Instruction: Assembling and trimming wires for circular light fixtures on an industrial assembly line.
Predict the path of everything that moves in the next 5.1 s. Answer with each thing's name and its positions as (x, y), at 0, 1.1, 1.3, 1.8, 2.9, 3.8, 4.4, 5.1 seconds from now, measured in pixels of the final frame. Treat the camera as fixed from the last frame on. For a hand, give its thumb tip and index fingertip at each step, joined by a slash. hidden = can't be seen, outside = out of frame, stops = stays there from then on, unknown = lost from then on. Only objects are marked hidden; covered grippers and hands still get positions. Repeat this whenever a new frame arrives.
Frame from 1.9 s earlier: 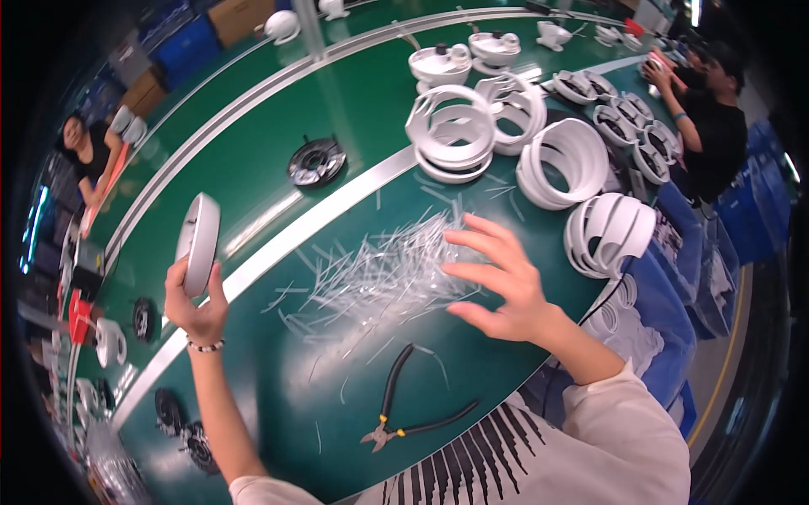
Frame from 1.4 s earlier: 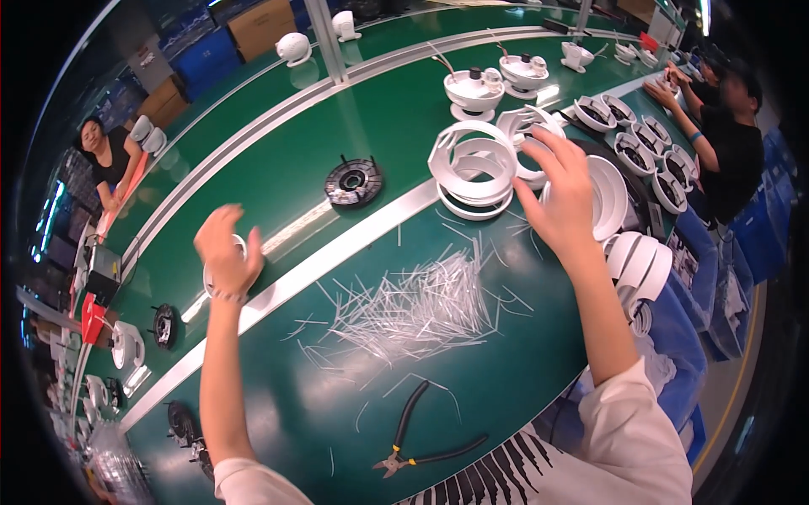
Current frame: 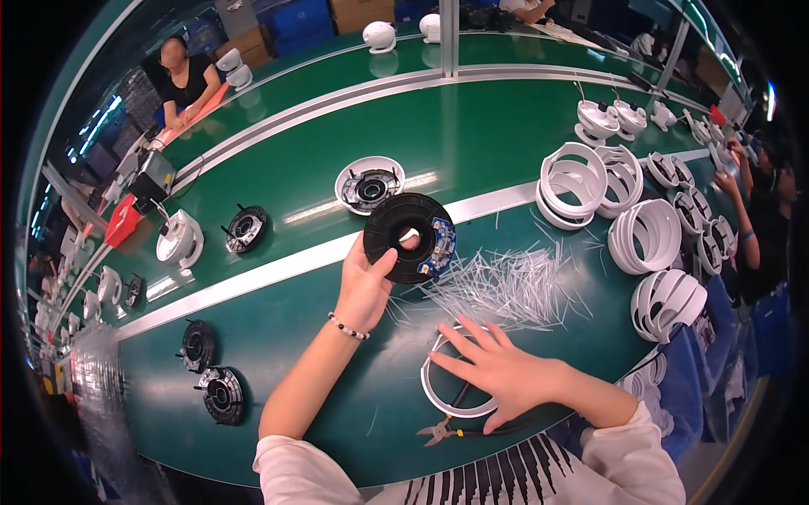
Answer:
black disc with circuit board: (408, 239) (435, 300) (438, 307) (431, 306) (442, 313) (433, 218) (512, 276) (503, 283)
white plastic ring: (460, 372) (455, 298) (444, 307) (435, 307) (441, 316) (432, 201) (522, 257) (518, 258)
left hand: (395, 250)/(390, 222) (401, 257)/(447, 260) (397, 261)/(450, 264) (396, 279)/(443, 272) (415, 276)/(444, 283) (395, 203)/(436, 199) (466, 229)/(513, 256) (488, 283)/(464, 226)
right hand: (490, 419)/(438, 355) (441, 361)/(483, 241) (435, 365)/(465, 255) (428, 360)/(454, 257) (496, 320)/(489, 305) (539, 291)/(555, 252) (520, 287)/(535, 218) (501, 284)/(509, 226)

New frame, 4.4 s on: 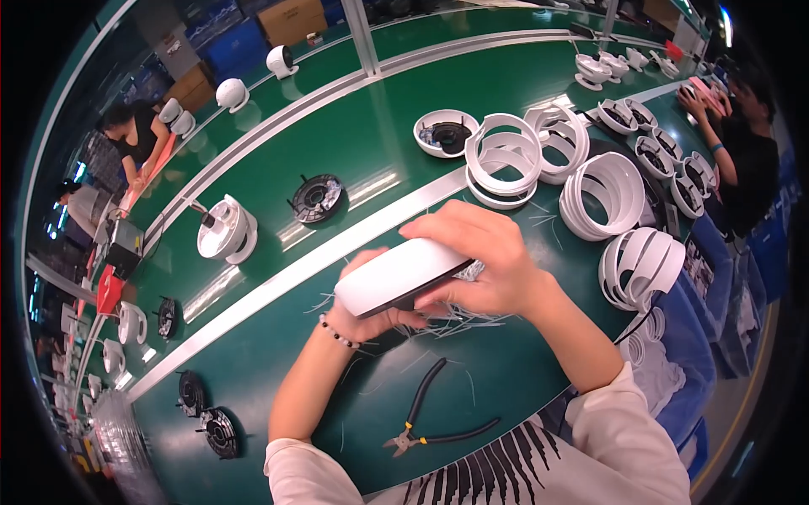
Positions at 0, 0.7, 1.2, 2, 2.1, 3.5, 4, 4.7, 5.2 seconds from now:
black disc with circuit board: (415, 290) (381, 310) (394, 277) (409, 130) (394, 143) (225, 386) stops
white plastic ring: (404, 275) (377, 287) (387, 249) (410, 123) (403, 145) (224, 386) stops
black disc with circuit board: (316, 198) (316, 198) (316, 198) (316, 198) (316, 198) (316, 198) (316, 198) (465, 126) (297, 295)
white fixture base with wires: (226, 230) (226, 230) (226, 230) (226, 230) (226, 230) (226, 230) (334, 156) (337, 138) (337, 138)
black and yellow cutting pliers: (421, 429) (421, 429) (421, 429) (421, 429) (421, 429) (421, 429) (421, 429) (427, 411) (432, 397)
left hand: (372, 247)/(426, 262) (379, 307)/(343, 255) (345, 271)/(333, 230) (375, 107)/(382, 108) (353, 113)/(373, 119) (320, 209)/(298, 204) (347, 159)/(345, 154) (458, 143)/(461, 139) (292, 321)/(293, 302)
right hand: (421, 302)/(411, 230) (387, 308)/(387, 244) (428, 277)/(429, 212) (502, 210)/(506, 184) (503, 209)/(505, 182) (514, 202)/(509, 185) (471, 432)/(412, 384) (468, 432)/(417, 409) (469, 407)/(437, 373)

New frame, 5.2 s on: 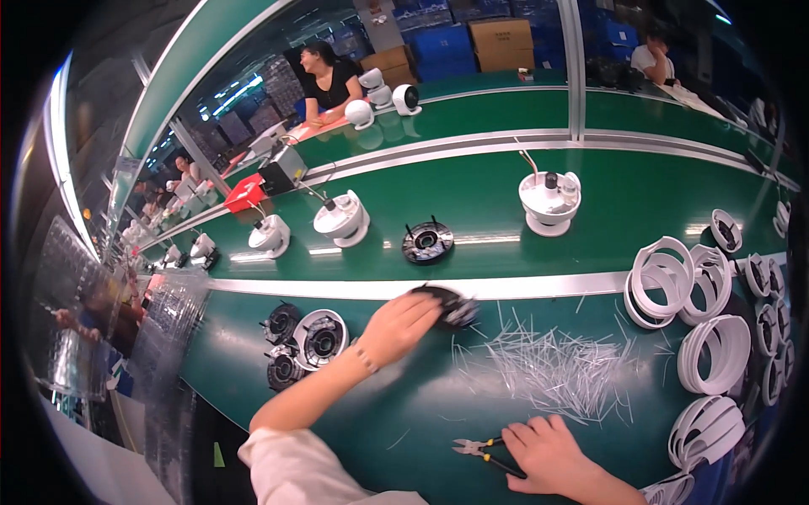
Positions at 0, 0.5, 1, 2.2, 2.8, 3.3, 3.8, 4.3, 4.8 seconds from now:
black disc with circuit board: (445, 307) (379, 328) stops
black disc with circuit board: (427, 241) (427, 241) (427, 241) (427, 241) (427, 241) (427, 241) (543, 230) (459, 279) (323, 396)
white fixture base with wires: (550, 202) (550, 202) (583, 194) (621, 300) (628, 297) (626, 192) (609, 201) stops
black and yellow cutting pliers: (493, 451) (591, 356) (618, 338) (629, 332) (632, 333) (635, 351) (632, 365) (603, 385) (586, 416)
left hand: (425, 324)/(435, 310) (495, 299)/(493, 281) (589, 201)/(592, 206) (549, 309)/(563, 267) (552, 298)/(562, 262) (604, 204)/(603, 196) (552, 253)/(540, 215) (451, 305)/(451, 276) (313, 426)/(303, 398)
right hand: (513, 476)/(512, 434) (623, 383)/(579, 357) (634, 387)/(591, 333) (636, 373)/(605, 330) (629, 363)/(614, 334) (652, 400)/(611, 345) (653, 413)/(607, 357) (623, 423)/(591, 371) (611, 460)/(574, 413)

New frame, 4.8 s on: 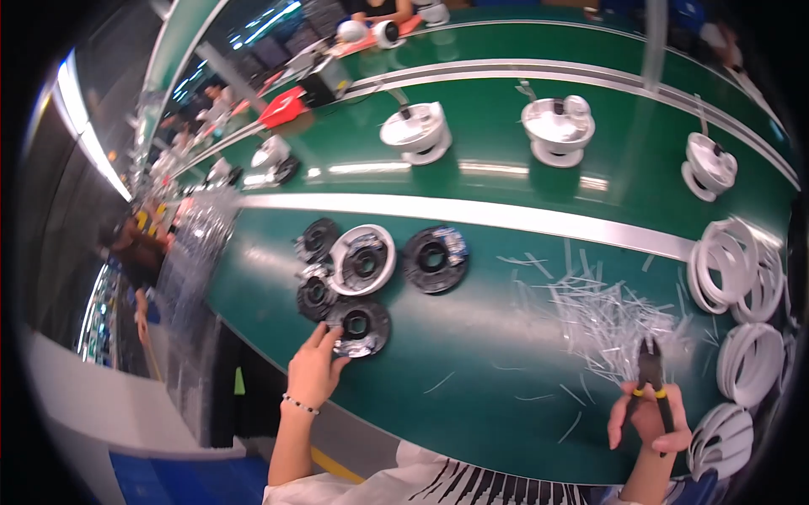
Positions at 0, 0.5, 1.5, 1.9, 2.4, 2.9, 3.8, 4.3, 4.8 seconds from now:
white fixture base with wires: (557, 129) (579, 130) (675, 280) (693, 295) (705, 287) (688, 173) (758, 199) stops
white fixture base with wires: (416, 131) (416, 131) (416, 131) (416, 131) (416, 131) (416, 131) (416, 131) (571, 132) (644, 251)
black and yellow cutting pliers: (650, 395) (665, 334) (672, 332) (674, 331) (679, 328) (680, 365) (626, 408) (626, 409) (689, 323)
left hand: (344, 362)/(337, 329) (590, 139)/(587, 159) (591, 293)/(615, 230) (592, 297)/(622, 232) (607, 283)/(629, 240) (605, 175)/(601, 124) (631, 216)/(628, 213) (574, 144)/(584, 153) (607, 278)/(623, 245)
right hand: (656, 449)/(636, 388) (672, 390)/(644, 324) unknown

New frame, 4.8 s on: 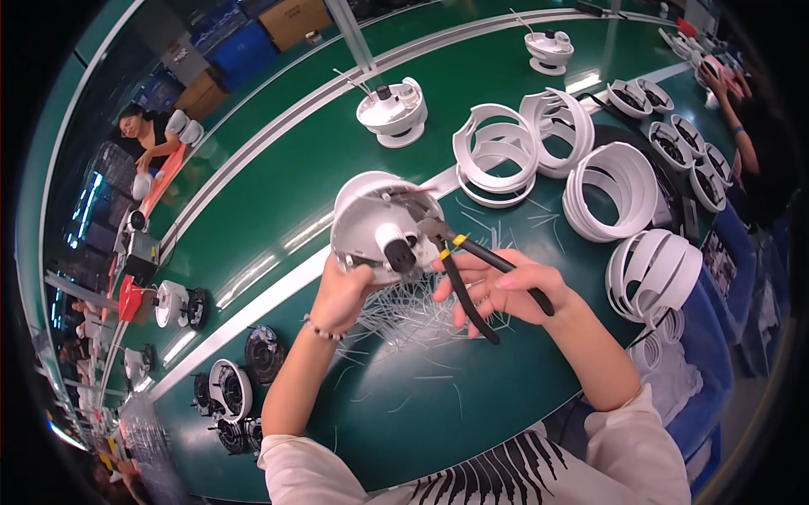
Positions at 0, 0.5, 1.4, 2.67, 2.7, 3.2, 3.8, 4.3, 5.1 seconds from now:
black disc with circuit board: (196, 308) (196, 308) (196, 308) (198, 454) (207, 453) (218, 451) stops
white fixture base with wires: (386, 227) (392, 243) (285, 187) (343, 159) stops
white fixture base with wires: (171, 304) (171, 304) (171, 304) (171, 304) (171, 304) (171, 304) (216, 247) (333, 303) (355, 310)
black and yellow cutting pliers: (458, 252) (456, 259) (550, 325) hidden hidden (490, 352) (513, 357) (443, 333) (441, 309)
left hand: (374, 274)/(374, 234) (376, 291)/(373, 245) (316, 218)/(286, 199) (214, 441)/(203, 436) (222, 446)/(211, 440) (211, 266)/(231, 275) (253, 246)/(243, 232) (348, 332)/(329, 284) (344, 344)/(325, 293)
right hand: (504, 285)/(439, 266) (485, 296)/(443, 271) (596, 345)/(527, 335) (580, 365)/(502, 344) (576, 362)/(500, 338) (542, 370)/(474, 366) (554, 380)/(482, 368) (503, 364)/(428, 345) (485, 339)/(425, 321)

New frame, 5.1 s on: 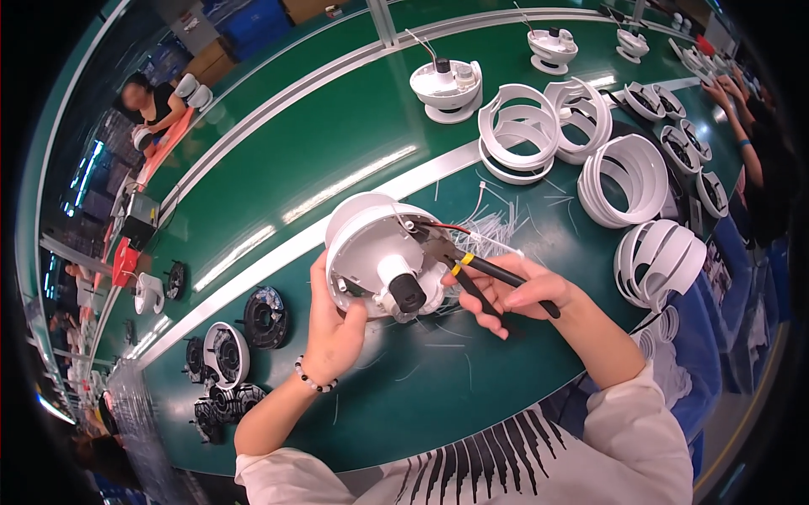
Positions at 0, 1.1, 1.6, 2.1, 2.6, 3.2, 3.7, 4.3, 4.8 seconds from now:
black disc with circuit board: (176, 279) (176, 279) (203, 255) (174, 358) (200, 380) (200, 380) hidden hidden hidden
white fixture base with wires: (386, 256) (255, 188) stops
white fixture base with wires: (149, 293) (149, 293) (149, 293) (149, 293) (149, 293) (149, 293) (185, 254) (241, 198) (387, 211)
black and yellow cutting pliers: (466, 268) (503, 294) (492, 262) (498, 275) (506, 284) (487, 281) (497, 267) (488, 263) (493, 235)
left hand: (358, 303)/(342, 249) (249, 211)/(238, 206) (205, 266)/(204, 262) (179, 359)/(174, 358) (348, 452)/(318, 433) (409, 320)/(400, 276) (174, 260)/(186, 256) (232, 229)/(227, 198) (368, 253)/(364, 188)
right hand: (511, 299)/(447, 280) (555, 321)/(477, 304) (533, 288)/(473, 272) (546, 305)/(481, 274) (559, 312)/(485, 285) (545, 311)/(458, 279) (548, 302)/(472, 273) (545, 295)/(461, 272) (541, 280)/(465, 247)

